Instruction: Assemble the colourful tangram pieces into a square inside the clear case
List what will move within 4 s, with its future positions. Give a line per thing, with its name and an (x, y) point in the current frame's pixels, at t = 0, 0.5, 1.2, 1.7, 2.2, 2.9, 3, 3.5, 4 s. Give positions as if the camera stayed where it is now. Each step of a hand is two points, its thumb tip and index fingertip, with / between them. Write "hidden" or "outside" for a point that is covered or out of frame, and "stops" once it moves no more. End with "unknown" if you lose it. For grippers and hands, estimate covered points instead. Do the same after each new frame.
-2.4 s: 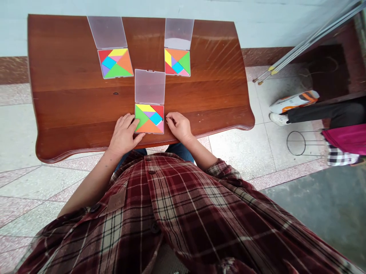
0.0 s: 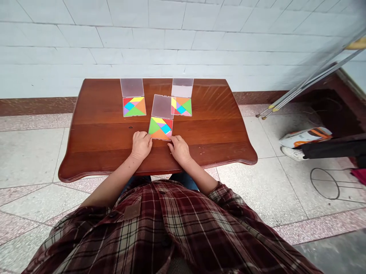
clear case with completed tangram: (162, 118) (160, 115) (159, 113) (160, 107) (159, 101) stops
clear hinged plastic case: (182, 97) (182, 97) (182, 97) (182, 97) (182, 97) (182, 96) (183, 96) (184, 98) (189, 108)
right hand: (170, 144)/(169, 139) (171, 138)/(170, 136) (171, 134)/(171, 134) (173, 128)/(172, 129) (170, 120)/(170, 121) (187, 107)/(194, 104) (179, 105)/(191, 99) (171, 107)/(188, 99) (179, 122)/(194, 110)

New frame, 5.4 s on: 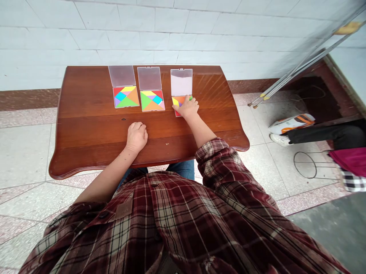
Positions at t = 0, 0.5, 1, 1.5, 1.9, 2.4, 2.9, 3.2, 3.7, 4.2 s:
clear case with completed tangram: (151, 90) (151, 90) (151, 90) (152, 97) (151, 97) (149, 90) (150, 87) stops
clear hinged plastic case: (182, 94) (182, 94) (182, 94) (182, 94) (182, 94) (182, 94) (182, 94) (182, 93) (181, 96) (182, 106)
left hand: (145, 131)/(147, 131) (145, 131)/(147, 130) (145, 131)/(147, 130) (145, 130)/(147, 130) (145, 130)/(147, 130) (144, 130)/(147, 130) (144, 129)/(146, 129) (144, 129)/(146, 129) (144, 129)/(147, 129) (146, 121)/(150, 119)
right hand: (170, 106)/(187, 97) (171, 106)/(181, 97) (159, 114)/(156, 112) (160, 118)/(157, 118) (160, 118)/(157, 118) (160, 109)/(156, 110) (157, 107)/(154, 108) (178, 102)/(189, 93) (171, 113)/(189, 101) (172, 124)/(189, 114)

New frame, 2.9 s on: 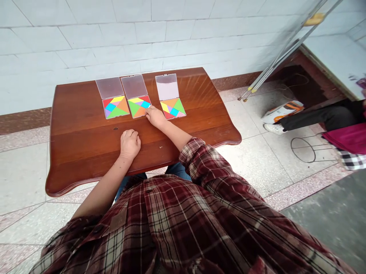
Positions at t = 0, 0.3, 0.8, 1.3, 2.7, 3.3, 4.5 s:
clear hinged plastic case: (169, 97) (169, 98) (170, 100) (171, 110) (161, 116) (151, 130) (158, 130)
left hand: (137, 137)/(140, 136) (138, 137)/(140, 136) (138, 137)/(141, 136) (139, 129)/(142, 126) (153, 138)/(153, 133) (148, 150)/(145, 141) (159, 156)/(157, 141)
right hand: (148, 114)/(145, 115) (168, 107)/(177, 97) (163, 117)/(178, 104) (165, 128)/(180, 116) (158, 142)/(164, 131) (164, 145)/(164, 137) (171, 145)/(170, 137)

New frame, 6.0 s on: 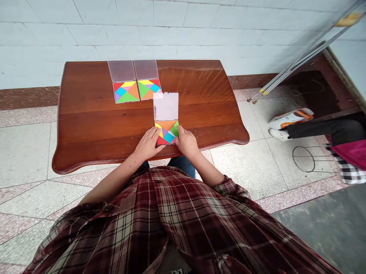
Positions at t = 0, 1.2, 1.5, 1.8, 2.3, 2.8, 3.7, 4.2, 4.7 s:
blue square piece: (169, 138) (169, 138) (169, 138) (169, 138) (170, 136) (168, 137) (169, 137) (168, 138) (190, 129)
right hand: (179, 137)/(179, 127) (175, 135)/(177, 124) (177, 134)/(177, 124) (171, 139)/(171, 129) (170, 140)/(171, 129) (168, 138)/(166, 136) (169, 138)/(169, 130) (169, 136)/(168, 135) (192, 125)/(192, 125)

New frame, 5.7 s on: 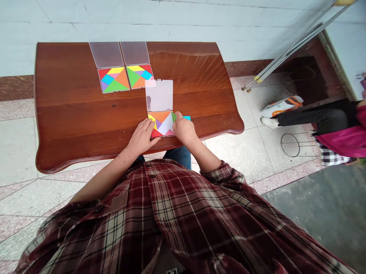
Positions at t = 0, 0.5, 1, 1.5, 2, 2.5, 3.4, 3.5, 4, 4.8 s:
large green triangle piece: (174, 117) (189, 114) stops
large orange triangle piece: (161, 116) (161, 116) (161, 116) (160, 116) (160, 110) (192, 105) stops
small purple triangle piece: (158, 124) (158, 124) (158, 124) (158, 124) (158, 124) (158, 124) (159, 122) (159, 122) (179, 112) (179, 112)
right hand: (176, 122)/(175, 116) (192, 114)/(191, 111) (169, 121)/(164, 115) (162, 121)/(157, 114) (164, 108)/(163, 109) (196, 105)/(196, 102) (157, 127)/(157, 120) (157, 127)/(157, 123) (182, 109)/(183, 112) (152, 119)/(150, 117)

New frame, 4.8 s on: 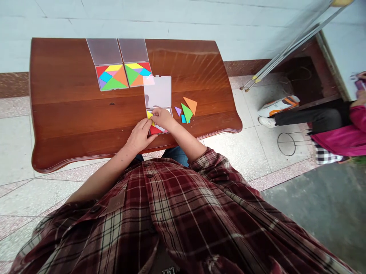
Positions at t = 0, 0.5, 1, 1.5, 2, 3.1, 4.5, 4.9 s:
yellow parallelogram piece: (150, 116) (182, 98) (178, 99) stops
small pink triangle piece: (169, 130) (169, 130) (169, 130) (167, 129) (200, 121) (197, 122) hidden hidden
red triangle piece: (155, 130) (155, 130) (155, 130) (154, 123) (154, 122) (154, 123) (166, 123) (169, 119)
left hand: (155, 135)/(154, 121) (155, 134)/(153, 122) (155, 134)/(154, 123) (155, 134)/(154, 123) (154, 134)/(153, 128) (153, 133)/(154, 122) (150, 129)/(149, 119) (156, 136)/(156, 129)
right hand: (151, 117)/(149, 116) (183, 98)/(182, 98) (170, 111)/(169, 110) (167, 132)/(165, 128) (200, 119)/(201, 120) (154, 128)/(155, 120) (169, 121)/(168, 122) (174, 117)/(171, 119)

